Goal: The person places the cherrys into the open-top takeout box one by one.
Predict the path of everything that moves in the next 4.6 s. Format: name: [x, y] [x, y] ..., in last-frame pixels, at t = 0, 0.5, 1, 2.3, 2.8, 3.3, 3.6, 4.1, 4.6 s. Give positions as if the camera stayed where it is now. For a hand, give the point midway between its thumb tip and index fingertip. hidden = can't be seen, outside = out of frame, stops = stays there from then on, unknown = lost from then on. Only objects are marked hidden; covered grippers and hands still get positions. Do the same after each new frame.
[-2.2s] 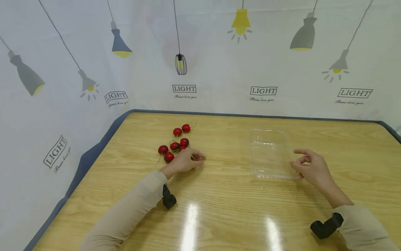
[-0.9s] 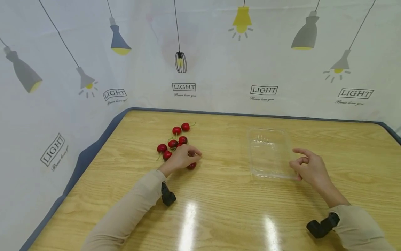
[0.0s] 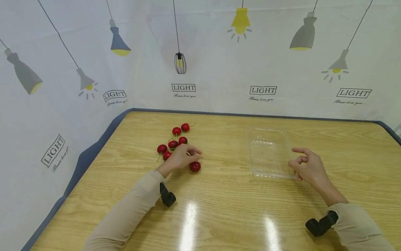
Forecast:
red cherry: [195, 167] [198, 165] [199, 164] [217, 147] [234, 138] [250, 143] [262, 145] [272, 140] [272, 145]
left hand: [202, 154] [202, 152] [202, 151] [216, 135] [233, 126] [249, 131] [260, 132] [268, 128] [270, 136]

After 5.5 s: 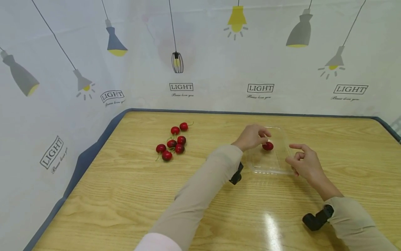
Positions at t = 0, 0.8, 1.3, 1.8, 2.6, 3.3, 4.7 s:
left hand: [266, 137] [266, 131] [256, 130] [242, 134] [198, 125] [170, 136] [162, 155]

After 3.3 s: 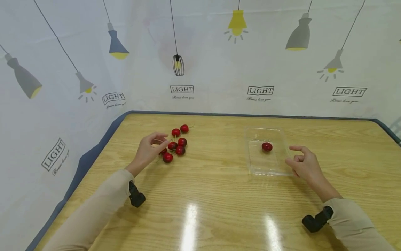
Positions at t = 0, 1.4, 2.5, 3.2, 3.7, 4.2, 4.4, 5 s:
red cherry: [163, 151] [163, 151] [163, 151] [163, 151] [163, 150] [163, 151] [163, 153] [154, 150]
left hand: [171, 138] [163, 157] [162, 155] [162, 155] [161, 153] [159, 152] [157, 152] [156, 142]

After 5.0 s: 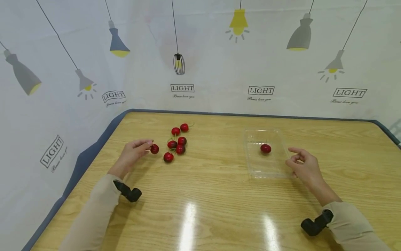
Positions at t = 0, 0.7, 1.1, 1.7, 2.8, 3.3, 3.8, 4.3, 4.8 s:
red cherry: [154, 149] [175, 129] [194, 119] [224, 115] [261, 132] [267, 138] [270, 141] stops
left hand: [156, 140] [172, 122] [190, 111] [221, 106] [258, 123] [264, 130] [266, 134] stops

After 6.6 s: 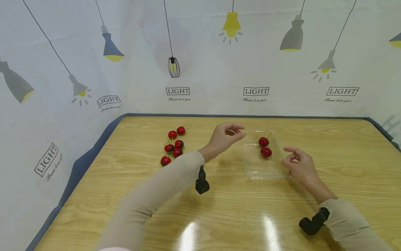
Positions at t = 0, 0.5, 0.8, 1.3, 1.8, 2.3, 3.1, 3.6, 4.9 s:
left hand: [243, 131] [211, 127] [195, 129] [179, 141] [171, 149] [170, 151] [171, 151] [171, 152] [168, 149]

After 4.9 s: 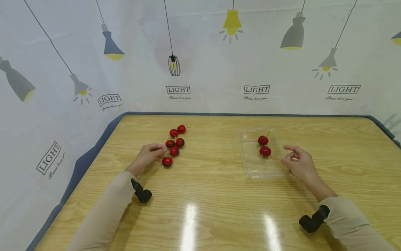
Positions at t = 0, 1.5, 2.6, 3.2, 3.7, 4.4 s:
red cherry: [174, 151] [173, 150] [184, 146] [195, 140] [207, 134] [220, 130]
left hand: [169, 147] [172, 142] [181, 138] [193, 132] [204, 126] [218, 121]

